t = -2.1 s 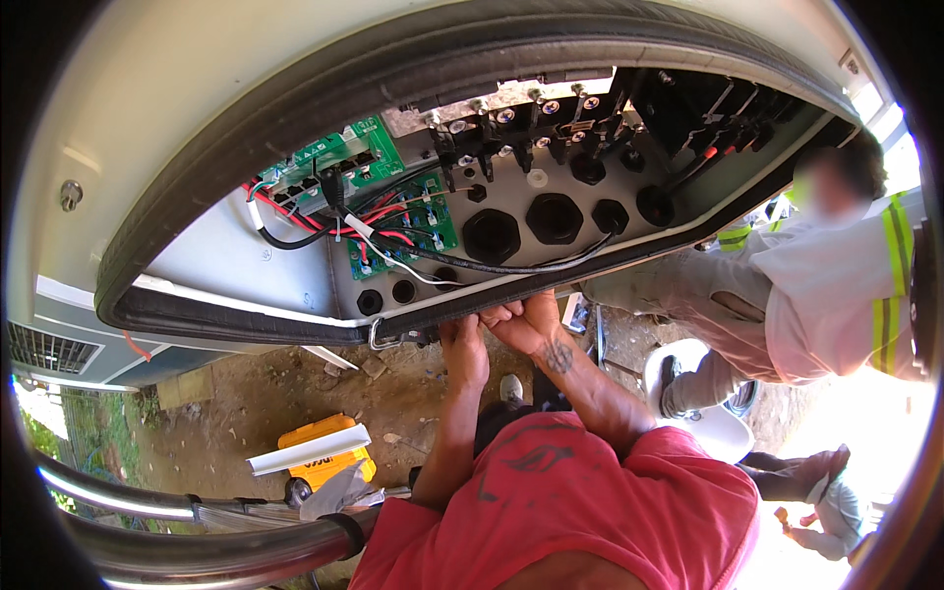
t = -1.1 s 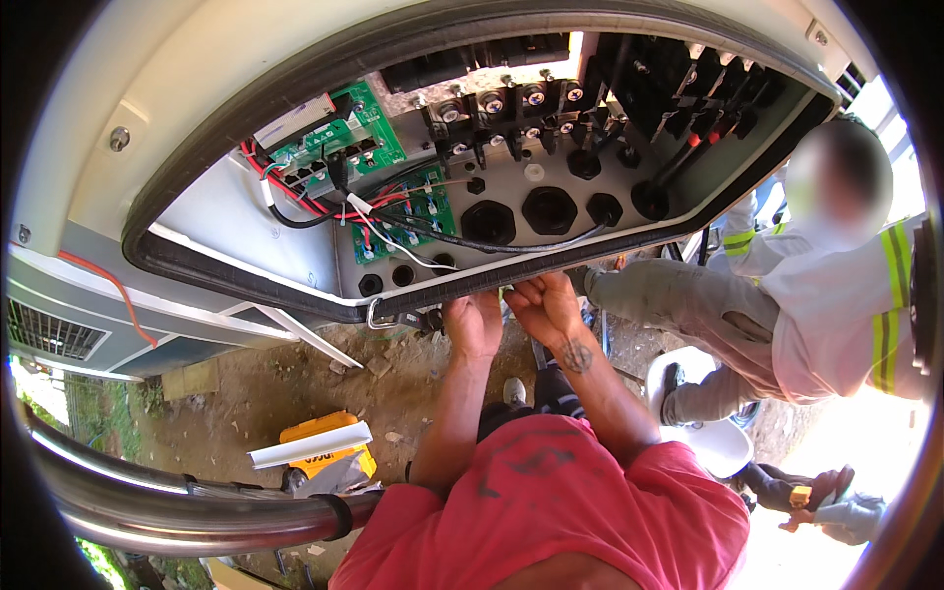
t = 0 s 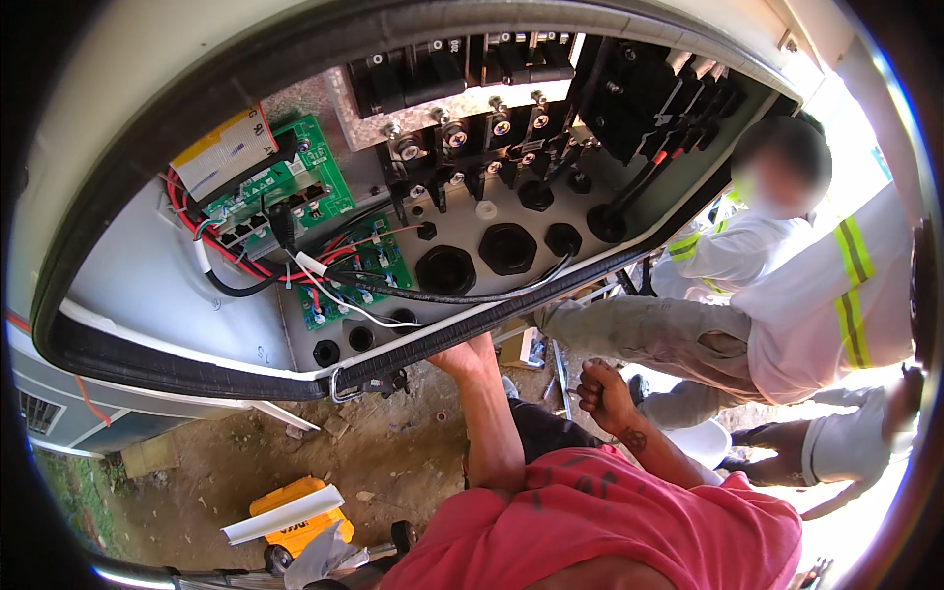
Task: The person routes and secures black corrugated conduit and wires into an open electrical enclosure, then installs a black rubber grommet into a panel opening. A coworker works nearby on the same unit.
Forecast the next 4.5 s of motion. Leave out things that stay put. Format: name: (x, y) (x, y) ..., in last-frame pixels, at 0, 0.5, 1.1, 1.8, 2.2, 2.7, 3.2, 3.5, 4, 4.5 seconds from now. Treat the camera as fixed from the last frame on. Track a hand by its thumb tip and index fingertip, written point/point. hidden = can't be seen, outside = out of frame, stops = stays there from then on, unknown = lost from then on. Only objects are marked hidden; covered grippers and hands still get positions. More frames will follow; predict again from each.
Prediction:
small thin hand tool: (577, 391) (579, 390) (581, 390) (564, 392) (563, 395) (553, 390) stops
left hand: (399, 321)/(410, 280) (400, 330)/(409, 278) (399, 328)/(413, 277) (433, 308)/(433, 281) (431, 307)/(436, 275) (444, 300)/(436, 275) (455, 296)/(438, 284) (472, 292)/(449, 278) (478, 311)/(461, 300) (475, 304)/(472, 292)
right hand: (587, 367)/(597, 378) (590, 376)/(602, 390) (595, 374)/(606, 388) (573, 381)/(582, 393) (569, 387)/(579, 396) (558, 383)/(567, 389) (556, 382)/(564, 388) (557, 382)/(566, 391) (559, 380)/(568, 390) (555, 391)/(557, 400)

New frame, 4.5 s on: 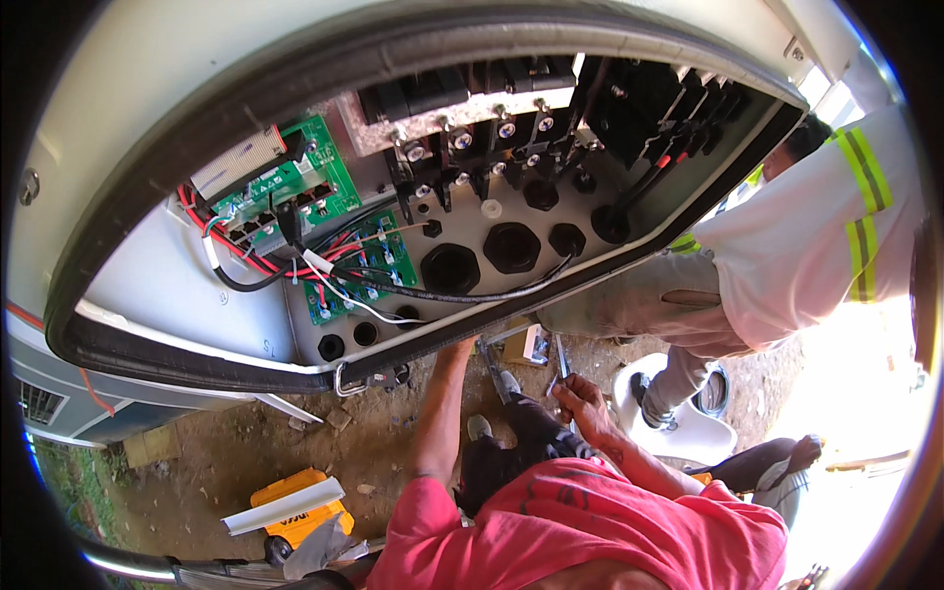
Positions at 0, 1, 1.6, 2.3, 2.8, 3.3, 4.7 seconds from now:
small thin hand tool: (553, 383) (552, 390) (559, 393) (562, 389) (554, 390) (579, 388) (564, 401)
left hand: (479, 299)/(476, 288) (457, 293)/(459, 274) (448, 294)/(443, 281) (451, 301)/(459, 287) (405, 309)/(422, 275) (412, 310)/(432, 279) (454, 305)/(445, 282)
right hand: (556, 388)/(558, 396) (552, 389)/(555, 401) (561, 390)/(563, 402) (564, 391)/(567, 403) (555, 389)/(558, 400) (578, 392)/(582, 404) (566, 390)/(571, 402)

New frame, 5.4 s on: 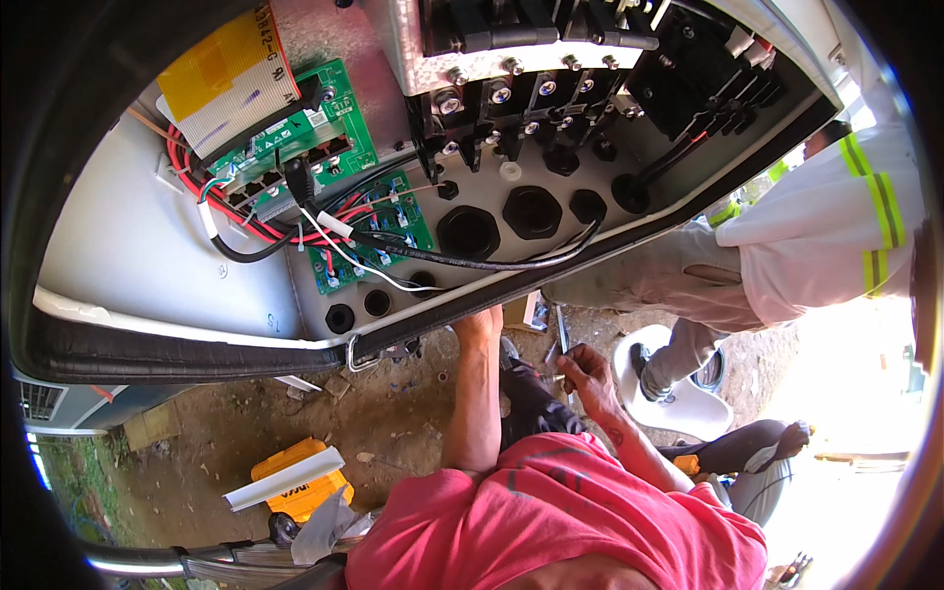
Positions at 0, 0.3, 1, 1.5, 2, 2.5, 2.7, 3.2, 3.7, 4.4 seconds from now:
small thin hand tool: (559, 373) (559, 374) (565, 374) (559, 361) (531, 304) hidden hidden hidden hidden (496, 308)
left hand: (461, 279)/(450, 248) (468, 276)/(452, 253) (466, 268)/(451, 250) (456, 253)/(467, 234) (459, 260)/(472, 244) (443, 258)/(468, 229) (443, 260)/(461, 234) (443, 259)/(459, 244) (442, 261)/(453, 253) (475, 307)/(466, 296)
right hand: (561, 358)/(565, 366) (558, 362)/(562, 370) (565, 361)/(571, 369) (561, 355)/(565, 364) (530, 306)/(534, 306) (477, 262)/(479, 250) (486, 262)/(482, 247) (473, 262)/(472, 258) (463, 258)/(456, 249) (490, 309)/(486, 304)

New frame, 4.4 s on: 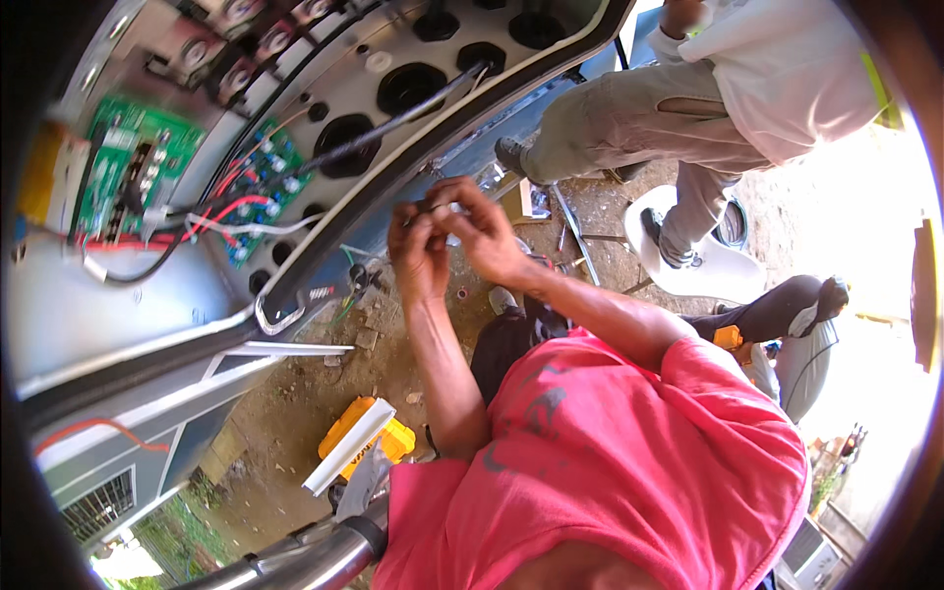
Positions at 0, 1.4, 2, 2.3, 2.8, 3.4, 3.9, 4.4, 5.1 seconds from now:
small thin hand tool: (447, 211) (607, 264) (603, 238) (568, 258) (637, 264) hidden hidden hidden hidden
left hand: (424, 217)/(413, 209) (374, 199)/(375, 157) (464, 229)/(449, 215) (572, 322)/(563, 284) (407, 145)/(365, 138) (398, 143)/(349, 133) (388, 139)/(330, 137) (442, 147)/(363, 140) (440, 150)/(399, 137)
right hand: (440, 213)/(435, 210) (621, 250)/(613, 252) (608, 228)/(603, 231) (574, 259)/(561, 267) (628, 277)/(627, 273) (612, 343)/(612, 344) (775, 346)/(802, 295) (649, 410)/(645, 388) (652, 365)/(654, 362)

